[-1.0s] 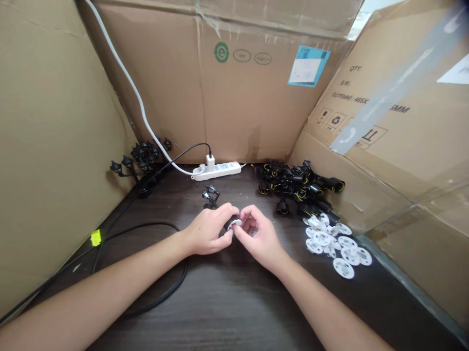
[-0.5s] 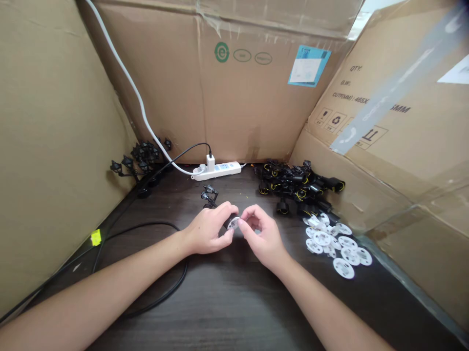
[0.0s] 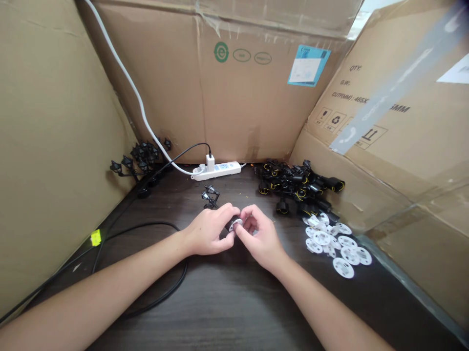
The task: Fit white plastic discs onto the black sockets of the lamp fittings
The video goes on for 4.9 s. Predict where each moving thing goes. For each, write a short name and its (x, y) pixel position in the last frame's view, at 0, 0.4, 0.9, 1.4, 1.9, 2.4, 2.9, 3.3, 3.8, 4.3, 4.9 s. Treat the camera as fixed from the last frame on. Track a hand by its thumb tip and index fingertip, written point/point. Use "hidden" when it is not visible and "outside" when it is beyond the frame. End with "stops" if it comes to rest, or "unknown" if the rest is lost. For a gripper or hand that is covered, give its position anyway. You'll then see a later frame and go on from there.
right hand: (237, 226)/(242, 224) (237, 223)/(241, 223) (236, 221)/(242, 225) (238, 221)/(242, 225) (239, 221)/(239, 226) (235, 220)/(242, 233) (237, 219)/(241, 230) (239, 219)/(241, 230) (237, 219)/(240, 229) (238, 219)/(241, 228) (241, 211)/(244, 224)

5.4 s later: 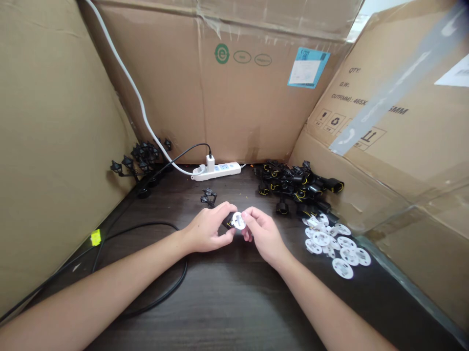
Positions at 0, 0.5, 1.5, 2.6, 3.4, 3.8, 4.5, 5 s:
right hand: (240, 212)/(243, 225) (238, 214)/(240, 221) (234, 219)/(238, 224) (233, 222)/(239, 223) (236, 218)/(241, 227) (237, 218)/(241, 227) (234, 224)/(238, 224) (235, 223)/(241, 225)

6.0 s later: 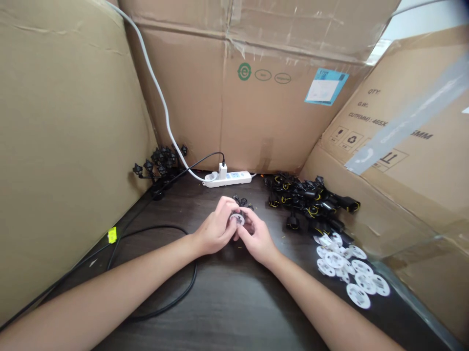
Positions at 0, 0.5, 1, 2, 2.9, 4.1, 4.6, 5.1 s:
black three-lantern lamp fitting: (241, 207) (244, 205) (247, 205) (261, 214) (262, 213) (255, 215) (255, 215) (260, 214)
white plastic disc: (237, 220) (237, 216) (246, 211) (241, 209) (241, 212) (242, 218) stops
left hand: (233, 220)/(240, 215) (231, 215)/(233, 213) (236, 219)/(244, 211) (241, 212)/(243, 210) (245, 213)/(241, 216) (238, 221)/(241, 223) stops
right hand: (235, 226)/(234, 214) (233, 222)/(233, 210) (240, 215)/(245, 207) (240, 216)/(245, 205) (240, 219)/(241, 207) (237, 225)/(239, 212) stops

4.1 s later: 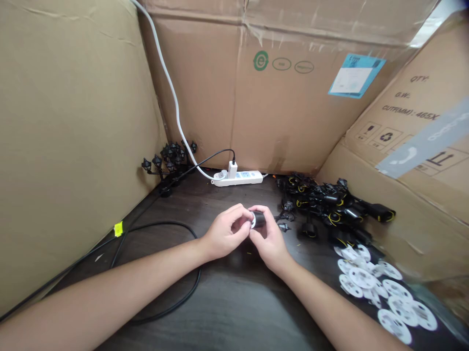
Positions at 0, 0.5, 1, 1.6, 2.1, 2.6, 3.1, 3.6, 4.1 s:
black three-lantern lamp fitting: (267, 218) (267, 219) (272, 218) (274, 215) (276, 215) (275, 215) (277, 215) hidden hidden
right hand: (247, 228)/(249, 214) (244, 227)/(248, 213) (245, 227)/(248, 213) (253, 225)/(251, 213) (259, 217)/(252, 212) stops

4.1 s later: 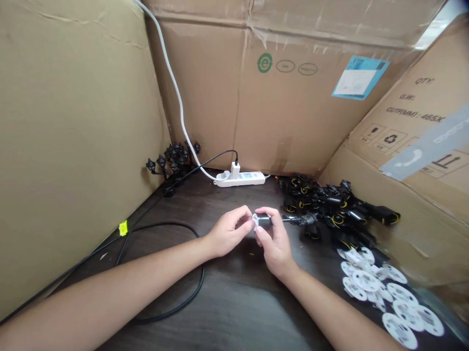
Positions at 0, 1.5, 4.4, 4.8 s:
white plastic disc: (255, 221) (258, 229) (248, 233) (248, 233)
left hand: (255, 221)/(248, 227) (257, 225)/(250, 239) unknown

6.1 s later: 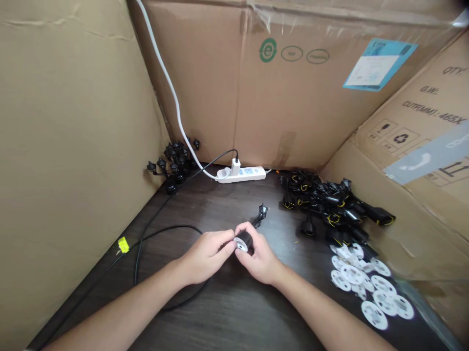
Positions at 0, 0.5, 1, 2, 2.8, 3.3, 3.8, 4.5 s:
black three-lantern lamp fitting: (253, 225) (253, 226) (253, 226) (260, 221) (260, 230) (248, 216) (249, 220) (243, 213)
white plastic disc: (240, 245) (240, 248) (239, 249) (231, 229) (227, 240) hidden hidden hidden
left hand: (237, 242)/(231, 254) (234, 251)/(227, 256) (233, 255)/(228, 256) (235, 231)/(234, 229) (233, 233)/(230, 232) (233, 229)/(234, 226) (241, 244)/(240, 234) (234, 239)/(230, 224)
right hand: (235, 252)/(237, 240) (237, 257)/(237, 242) (237, 258)/(236, 240) (242, 235)/(240, 222) (236, 244)/(232, 232) (240, 239)/(236, 225) (260, 218)/(256, 228) (232, 236)/(233, 226)

